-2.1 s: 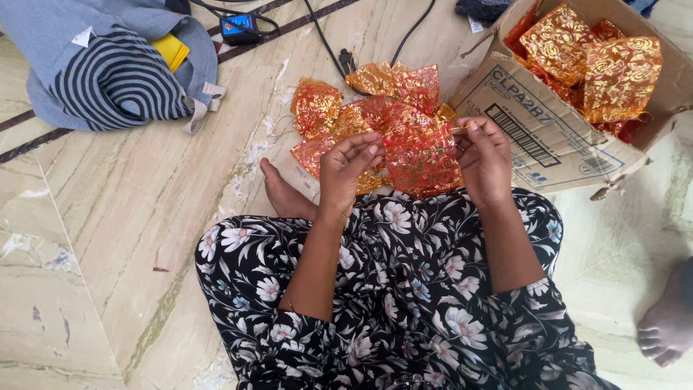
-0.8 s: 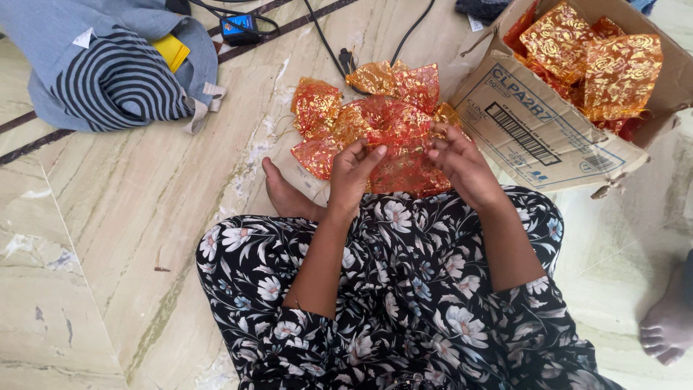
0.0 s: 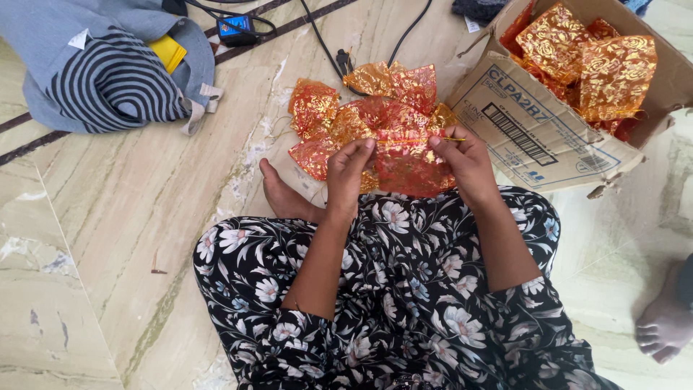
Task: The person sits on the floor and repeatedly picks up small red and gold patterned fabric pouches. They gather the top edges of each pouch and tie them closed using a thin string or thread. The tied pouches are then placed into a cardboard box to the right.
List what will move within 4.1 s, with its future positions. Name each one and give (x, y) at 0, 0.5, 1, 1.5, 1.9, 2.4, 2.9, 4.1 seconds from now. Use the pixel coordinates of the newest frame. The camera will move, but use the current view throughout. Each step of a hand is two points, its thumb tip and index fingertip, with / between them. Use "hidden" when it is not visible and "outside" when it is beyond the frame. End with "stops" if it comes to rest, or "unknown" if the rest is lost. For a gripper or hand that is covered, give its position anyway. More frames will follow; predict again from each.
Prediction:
red and gold fabric pouch: (412, 161) (634, 37) (586, 76) stops
red and gold fabric pouch: hidden (448, 158) (448, 158) (448, 158) (448, 158) (448, 158) (443, 153) (404, 170)
left hand: (369, 144)/(377, 142) (367, 146)/(369, 138) (376, 150)/(378, 143) (380, 153)/(382, 145) (383, 155)/(384, 147) (386, 157)/(386, 149) (386, 158)/(386, 150) (385, 172)/(386, 162)
right hand: (435, 141)/(438, 141) (578, 101)/(607, 78) (543, 103)/(578, 81) (505, 111)/(531, 86) (498, 115)/(522, 89) (460, 130)/(465, 111) (401, 196)/(401, 189) (427, 154)/(429, 123)

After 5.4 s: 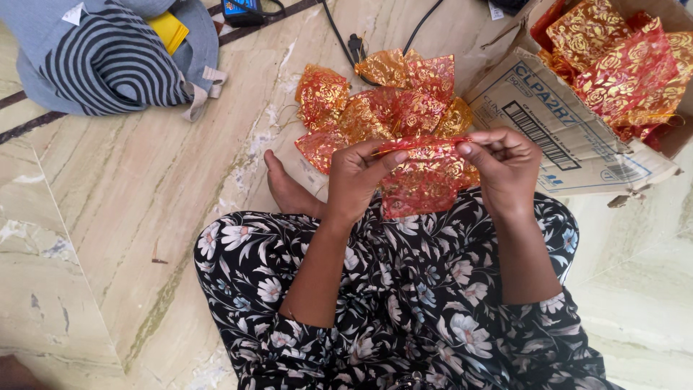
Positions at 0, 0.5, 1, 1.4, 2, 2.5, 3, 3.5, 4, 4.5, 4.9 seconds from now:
red and gold fabric pouch: (420, 177) (417, 161) (433, 161) (432, 157) (437, 158) (545, 87) hidden hidden hidden hidden hidden
red and gold fabric pouch: (417, 113) (417, 113) (417, 113) (417, 113) (417, 113) (417, 113) (417, 113) (417, 113) (417, 113) (428, 98) (419, 142)
left hand: (399, 157)/(400, 148) (397, 155)/(398, 143) (368, 134)/(377, 127) (410, 157)/(411, 154) (402, 157)/(406, 149) (390, 142)/(394, 132) (395, 148)/(396, 137) (392, 182)/(390, 155) (386, 184)/(376, 153) (390, 159)/(379, 139) (387, 133)/(385, 117)
right hand: (468, 144)/(474, 137) (437, 160)/(442, 127) (462, 144)/(461, 141) (461, 137)/(458, 137) (501, 121)/(498, 120) (567, 114)/(563, 126) (605, 96)/(605, 93) (667, 49)/outside (417, 129)/(404, 117) (452, 100)/(456, 98) (434, 112)/(433, 127)

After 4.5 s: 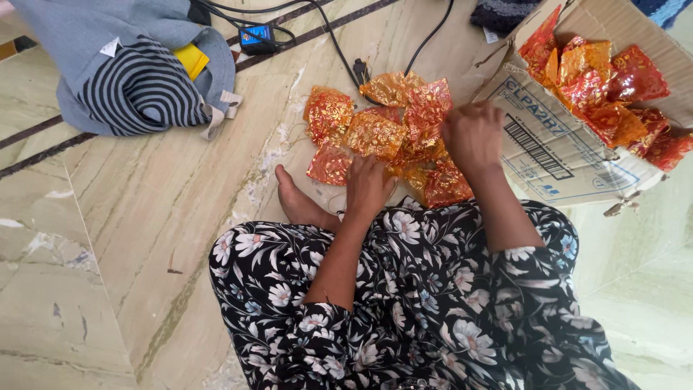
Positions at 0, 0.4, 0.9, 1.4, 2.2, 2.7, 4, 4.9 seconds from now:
red and gold fabric pouch: (424, 121) (414, 158) (400, 169) (403, 167) (412, 198) (445, 187) (427, 156) (413, 168)
left hand: (393, 178)/(382, 160) (388, 152)/(386, 138) (384, 150)/(385, 147) (383, 150)/(385, 151) (405, 164)/(409, 157) (397, 157)/(400, 148) (389, 154)/(388, 150) (385, 153)/(384, 145)
right hand: (446, 123)/(451, 121) (429, 133)/(429, 146) (415, 147)/(415, 147) (444, 123)/(443, 110) (421, 155)/(415, 159) (434, 148)/(441, 161) (442, 136)/(441, 129) (449, 128)/(445, 118)

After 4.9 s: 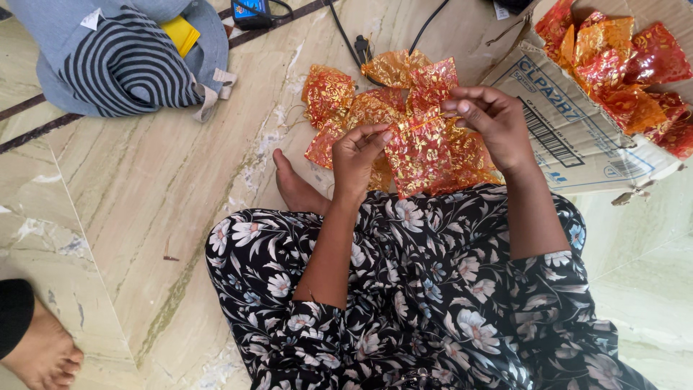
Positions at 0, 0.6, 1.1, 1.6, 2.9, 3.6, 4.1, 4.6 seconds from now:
red and gold fabric pouch: (419, 154) (453, 126) (686, 90) (638, 78) stops
orange and gold fabric pouch: (415, 169) (415, 169) (415, 169) (422, 173) (417, 137) (424, 144) (417, 170) (443, 179)
left hand: (388, 136)/(387, 127) (392, 156)/(387, 135) (400, 195)/(394, 164) (401, 154)/(392, 143) (396, 134)/(386, 116) (405, 145)/(395, 125) (403, 152)/(405, 143) (416, 159)/(407, 162)
right hand: (458, 110)/(453, 98) (482, 90)/(495, 78) (609, 77)/(669, 63) (560, 71)/(562, 62) (431, 121)/(433, 115) (433, 119)/(440, 117) (432, 121)/(431, 136) (437, 115)/(447, 133)

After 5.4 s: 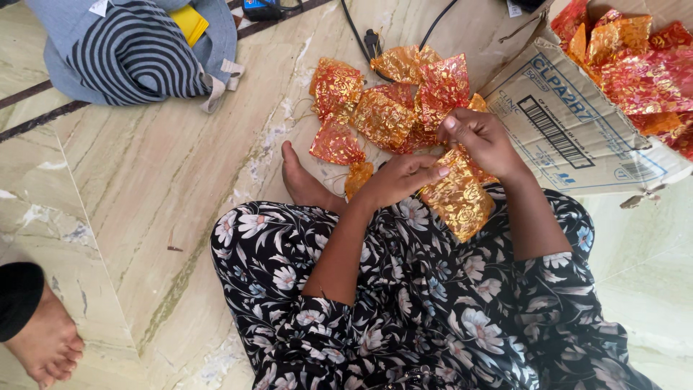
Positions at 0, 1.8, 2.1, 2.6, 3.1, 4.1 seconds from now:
orange and gold fabric pouch: (457, 195) (641, 100) stops
orange and gold fabric pouch: (358, 179) hidden (366, 192) (390, 256) (362, 323) (389, 265)
left hand: (444, 173)/(440, 176) (368, 175)/(365, 154) (355, 165)/(346, 156) (378, 221)/(377, 207) (360, 282)/(347, 261) (371, 246)/(364, 234)
right hand: (450, 119)/(446, 140) (585, 108)/(597, 94) (415, 212)/(434, 203) (450, 213)/(472, 201) (477, 244)/(497, 236) (454, 253)/(466, 243)

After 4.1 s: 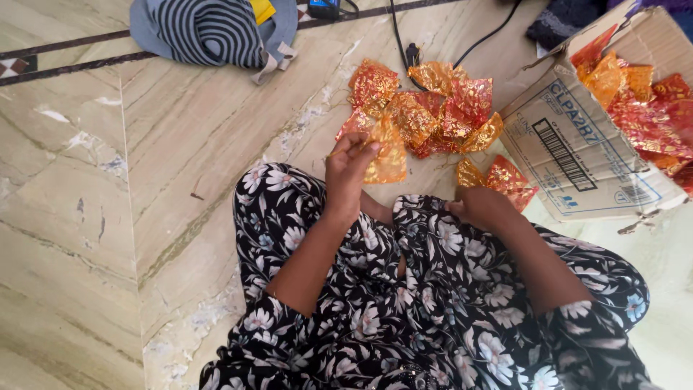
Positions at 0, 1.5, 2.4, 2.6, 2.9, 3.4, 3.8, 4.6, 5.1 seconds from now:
orange and gold fabric pouch: (386, 152) (443, 141) (448, 133) (450, 125) (441, 134) (430, 150) (438, 168) (456, 180) (573, 84)
left hand: (374, 147)/(370, 139) (438, 131)/(432, 125) (433, 103)/(433, 101) (434, 104)/(435, 102) (439, 115)/(439, 111) (435, 116)/(434, 115) (445, 128)/(446, 105) (449, 125)/(453, 143) (386, 125)/(387, 101)
right hand: (453, 209)/(466, 205) (459, 147)/(467, 142) (483, 135)/(494, 132) (487, 120)/(504, 114) (459, 140)/(469, 125) (454, 147)/(457, 141) (462, 144)/(465, 153) (496, 130)/(485, 159) (550, 112)/(545, 118)

